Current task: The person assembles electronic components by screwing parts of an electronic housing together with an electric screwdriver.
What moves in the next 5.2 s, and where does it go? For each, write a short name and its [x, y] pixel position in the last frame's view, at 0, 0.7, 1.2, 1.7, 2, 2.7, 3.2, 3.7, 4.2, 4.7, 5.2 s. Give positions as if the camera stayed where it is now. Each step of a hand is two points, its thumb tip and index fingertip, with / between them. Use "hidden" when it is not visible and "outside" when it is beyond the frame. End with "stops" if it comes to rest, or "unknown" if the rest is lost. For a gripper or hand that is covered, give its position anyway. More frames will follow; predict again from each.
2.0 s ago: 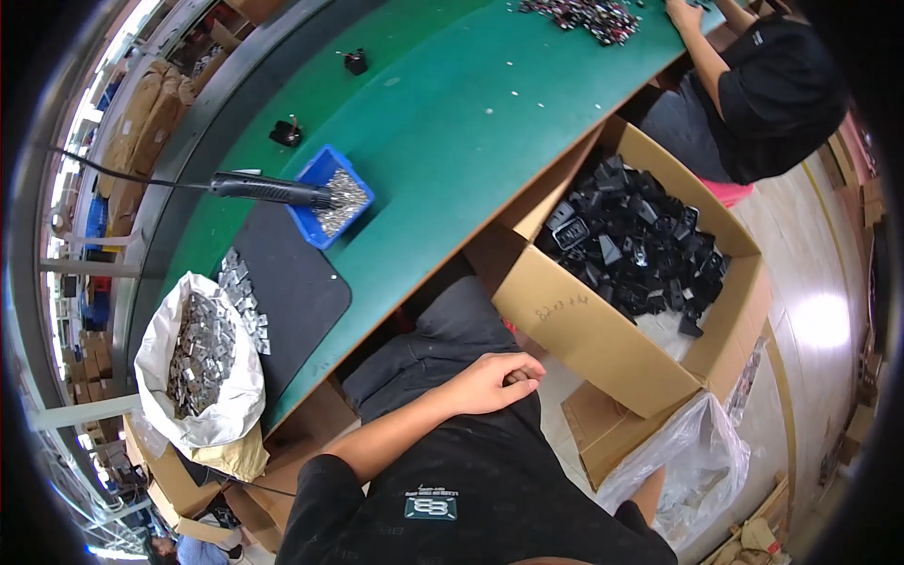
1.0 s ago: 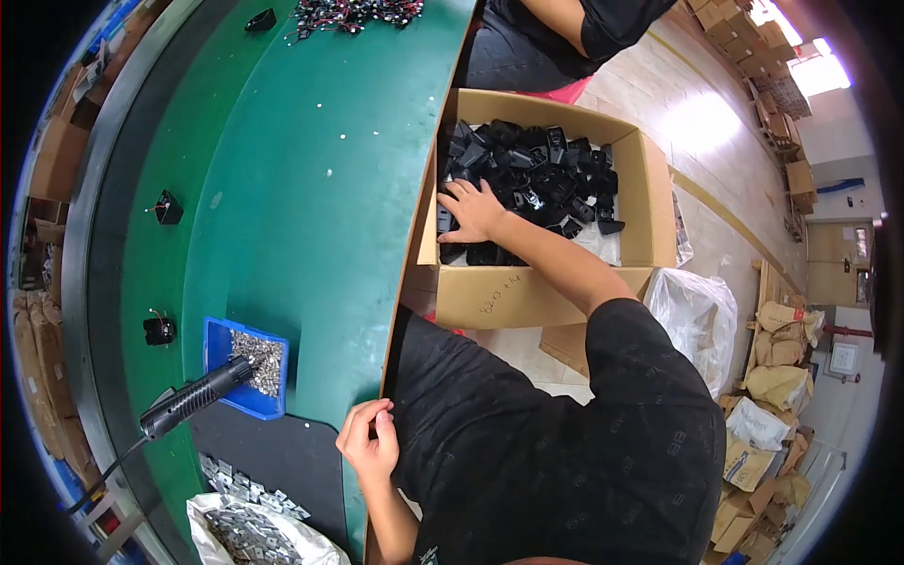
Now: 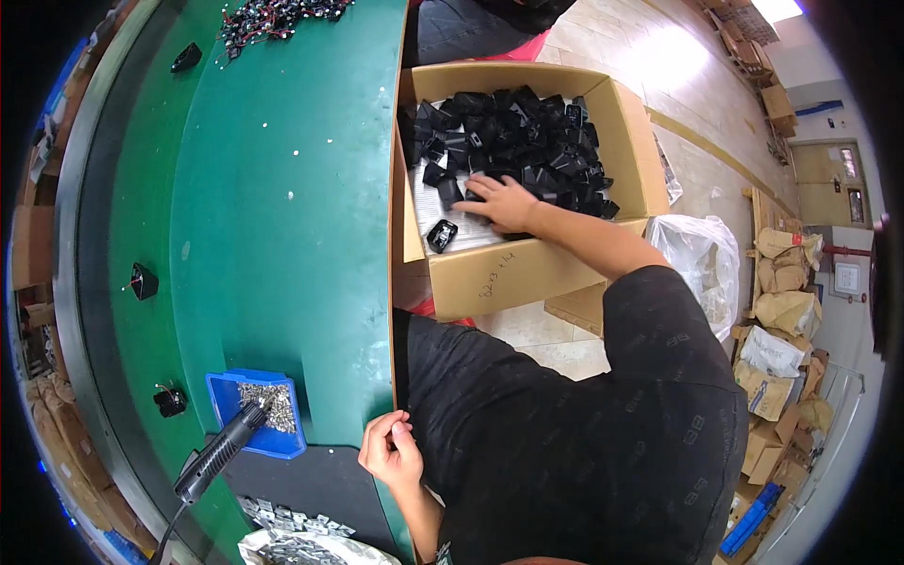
newspaper sheet: [449, 219] [449, 219] [449, 219] [449, 219] [457, 200] [475, 168] [497, 179] [541, 160] [593, 134] [677, 131] [766, 146]
black plastic shell: [441, 236] [441, 236] [461, 235] [512, 227] hidden hidden hidden hidden hidden hidden hidden
heap of black plastic shells: [523, 153] [525, 153] [532, 147] [532, 147] [532, 147] [542, 133] [504, 120] [477, 105] [455, 139] [494, 151] [494, 151]
left hand: [395, 421]/[397, 413] [399, 420]/[401, 413] [398, 419]/[402, 413] [396, 418]/[402, 413] [398, 418]/[402, 412] [403, 416]/[405, 410] [399, 416]/[405, 410] [401, 415]/[406, 409] [404, 413]/[407, 407] [397, 412]/[401, 404] [373, 405]/[378, 400]
right hand: [496, 229]/[462, 208] [556, 172]/[557, 163] [464, 238]/[457, 223] [500, 202]/[492, 184] [447, 243]/[424, 214] [511, 181]/[507, 174] [541, 185]/[531, 175] [609, 164]/[598, 148] [674, 132]/[676, 103] [792, 124]/[788, 110] [825, 175]/[829, 180]

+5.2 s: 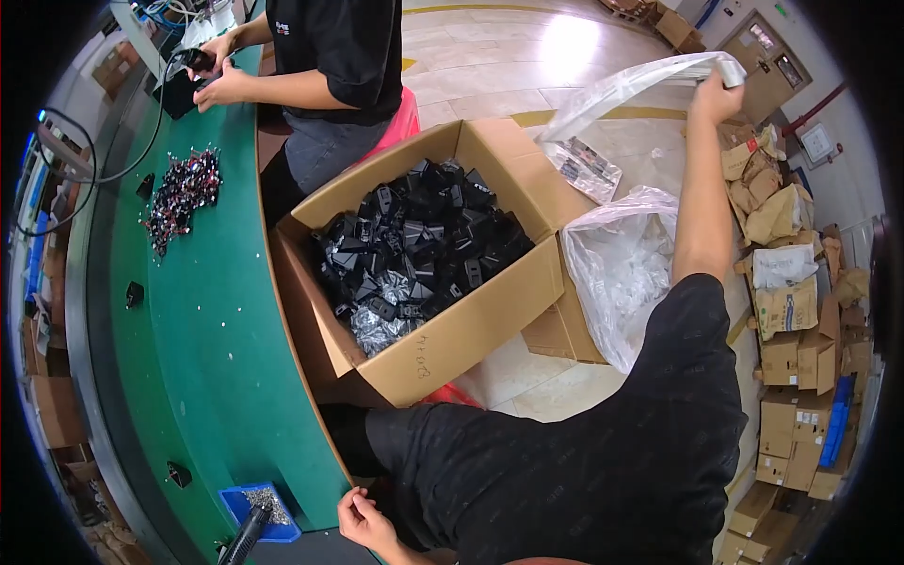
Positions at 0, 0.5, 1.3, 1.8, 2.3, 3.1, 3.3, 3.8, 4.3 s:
black electric screwdriver: [246, 537] [246, 537] [246, 537] [192, 488] [183, 504] [190, 517] [196, 518] [194, 522] [188, 533]
newspaper sheet: [629, 88] [573, 145] hidden hidden hidden hidden hidden hidden hidden
black wired housing: [227, 540] [227, 540] [227, 540] [273, 557] [311, 554] [311, 554] [312, 557] outside outside
small square metal plate: hidden hidden hidden hidden outside outside [309, 561] outside outside
left hand: [354, 495]/[358, 490] [369, 493]/[369, 488] [258, 562]/outside [283, 557]/outside outside outside [316, 563]/outside [304, 564]/outside [278, 512]/[266, 516]
right hand: [713, 65]/[720, 66] [562, 161]/[563, 154] [272, 541]/[214, 523] [216, 507]/[180, 475] [188, 507]/[158, 474] [204, 522]/[175, 494] [210, 524]/[180, 496] [213, 534]/[185, 501] [208, 545]/[176, 511]

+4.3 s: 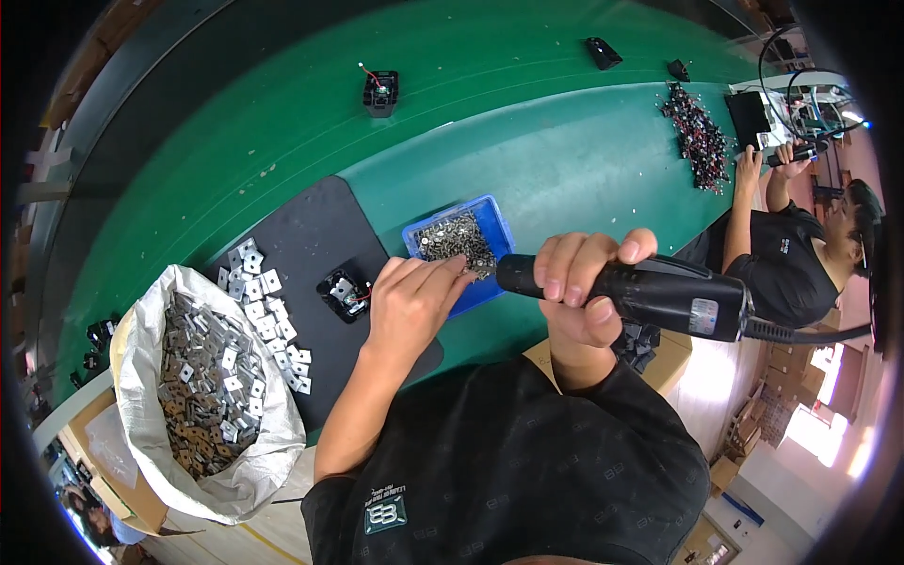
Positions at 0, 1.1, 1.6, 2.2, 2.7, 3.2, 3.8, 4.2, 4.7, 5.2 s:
black electric screwdriver: [624, 290] [524, 334] [395, 297] [397, 294] [564, 214] [555, 215] [546, 231] [560, 233] [565, 242] [559, 252]
black wired housing: [345, 292] [345, 292] [359, 296] [356, 291] [297, 179] [256, 175] stops
black wired housing: [380, 92] [380, 92] [380, 92] [380, 92] [380, 92] [345, 102] [352, 293] stops
small square metal plate: [342, 290] [342, 290] hidden hidden [289, 174] [255, 170] stops
small square metal plate: hidden hidden hidden hidden hidden hidden hidden [261, 309] [334, 314] [344, 300]
left hand: [468, 279]/[460, 263] [426, 323]/[400, 277] [383, 310]/[344, 261] [382, 307]/[348, 258] [314, 202]/[274, 154] [370, 120]/[326, 95] [334, 313]/[360, 277] [262, 326]/[251, 302] [330, 322]/[313, 325] [349, 303]/[329, 284]
right hand: [599, 317]/[628, 250] [518, 356]/[545, 271] [359, 302]/[382, 249] [349, 306]/[366, 270] [509, 220]/[550, 138] [493, 223]/[535, 167] [508, 237]/[542, 166] [531, 235]/[554, 169] [534, 247]/[554, 178] [525, 261]/[543, 187]

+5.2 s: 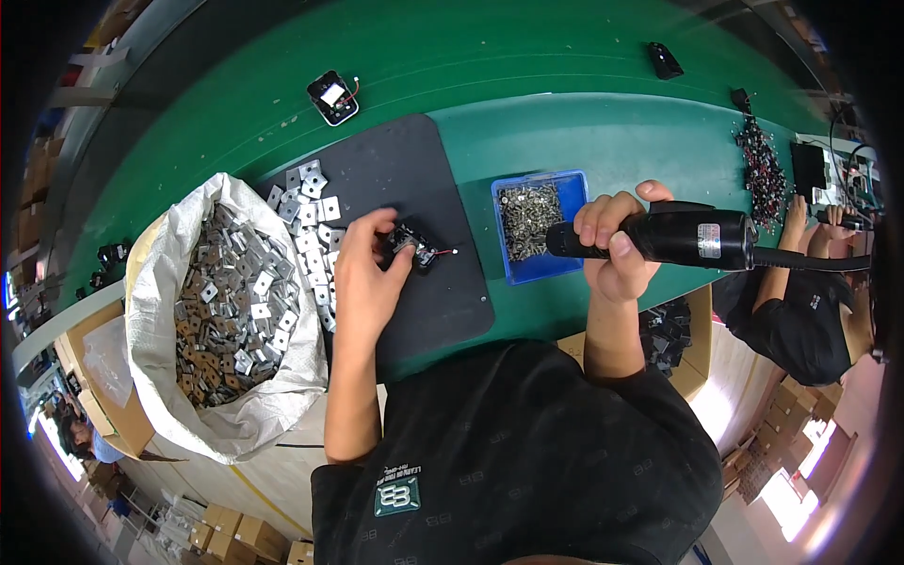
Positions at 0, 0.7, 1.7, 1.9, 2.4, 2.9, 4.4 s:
black electric screwdriver: [655, 239] [663, 290] [700, 342] [716, 337] [702, 324] [688, 325] [627, 322]
small square metal plate: [403, 244] [418, 256] hidden hidden hidden hidden hidden
left hand: [407, 249]/[390, 224] [420, 263]/[421, 226] [528, 280]/[533, 257] [541, 265]/[539, 241] [535, 271]/[525, 251] [524, 283]/[502, 280] [458, 292]/[444, 258]
right hand: [616, 241]/[643, 175] [639, 318]/[674, 240] [690, 379]/[744, 317] [705, 367]/[757, 305] [679, 349]/[722, 276] [663, 361]/[705, 282] [603, 371]/[635, 309]

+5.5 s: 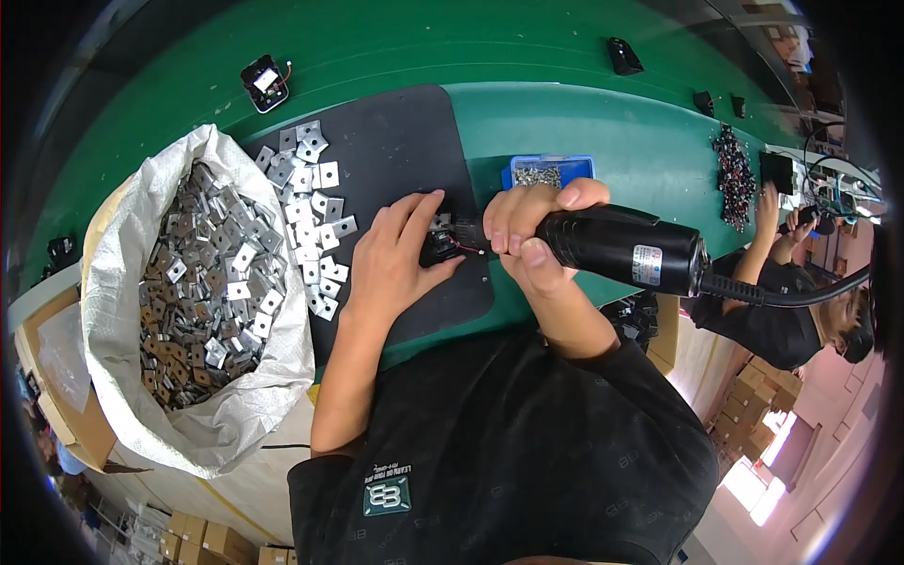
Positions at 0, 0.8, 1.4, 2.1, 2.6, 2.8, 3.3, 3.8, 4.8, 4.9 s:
black electric screwdriver: [590, 242] [580, 251] [667, 232] [678, 236] [635, 226] [664, 231] [686, 239] [693, 236] [697, 243] [698, 247]
black wired housing: [441, 240] [445, 230] [457, 61] [412, 50] stops
black wired housing: [624, 56] [624, 56] [624, 56] [597, 60] [575, 64] [499, 119] [418, 230] [410, 232] [433, 235] [433, 234]
small square metal plate: [441, 225] [445, 219] [459, 50] [411, 46] stops
small square metal plate: hidden hidden hidden hidden hidden hidden hidden [346, 216] [432, 229] [432, 230]
left hand: [450, 257]/[440, 194] [450, 256]/[449, 189] [466, 88]/[450, 27] [592, 78]/[627, 56] [574, 76]/[580, 40] [521, 129]/[492, 95] [399, 223]/[356, 206] [346, 227]/[336, 220] [443, 237]/[442, 200] [488, 253]/[482, 210]
right hand: [515, 245]/[567, 195] [499, 253]/[546, 223] [616, 214]/[672, 179] [627, 227]/[675, 197] [581, 212]/[620, 179] [613, 216]/[657, 188] [672, 234]/[707, 186] [675, 233]/[709, 182] [674, 252]/[702, 188] [682, 261]/[707, 199]

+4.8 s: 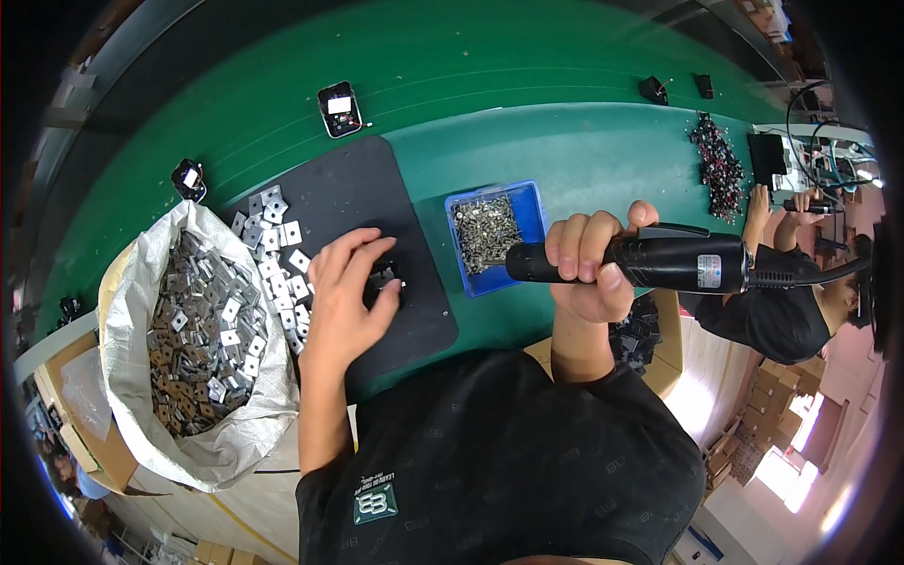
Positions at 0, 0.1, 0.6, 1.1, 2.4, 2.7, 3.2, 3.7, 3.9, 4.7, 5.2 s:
black electric screwdriver: [633, 261] [635, 266] [663, 278] [647, 278] [630, 296] [620, 299] [566, 329] [559, 322] [542, 319] [494, 279] [500, 266]
small square metal plate: [381, 275] [381, 276] [381, 280] [381, 280] hidden hidden hidden hidden hidden [399, 272] [399, 270]
left hand: [395, 280]/[387, 247] [436, 291]/[423, 252] [493, 274]/[489, 261] [491, 276]/[484, 269] [473, 280]/[463, 276] [467, 286]/[453, 282] [442, 294]/[429, 292] [438, 296]/[419, 295] [435, 307]/[409, 287] [409, 309]/[394, 249] [411, 307]/[394, 247]
right hand: [606, 275]/[636, 198] [614, 285]/[644, 209] [643, 293]/[680, 225] [621, 293]/[654, 219] [610, 314]/[646, 230] [611, 319]/[647, 237] [549, 365]/[581, 297] [546, 354]/[583, 280] [539, 350]/[566, 279] [428, 289]/[460, 239] [443, 280]/[477, 220]

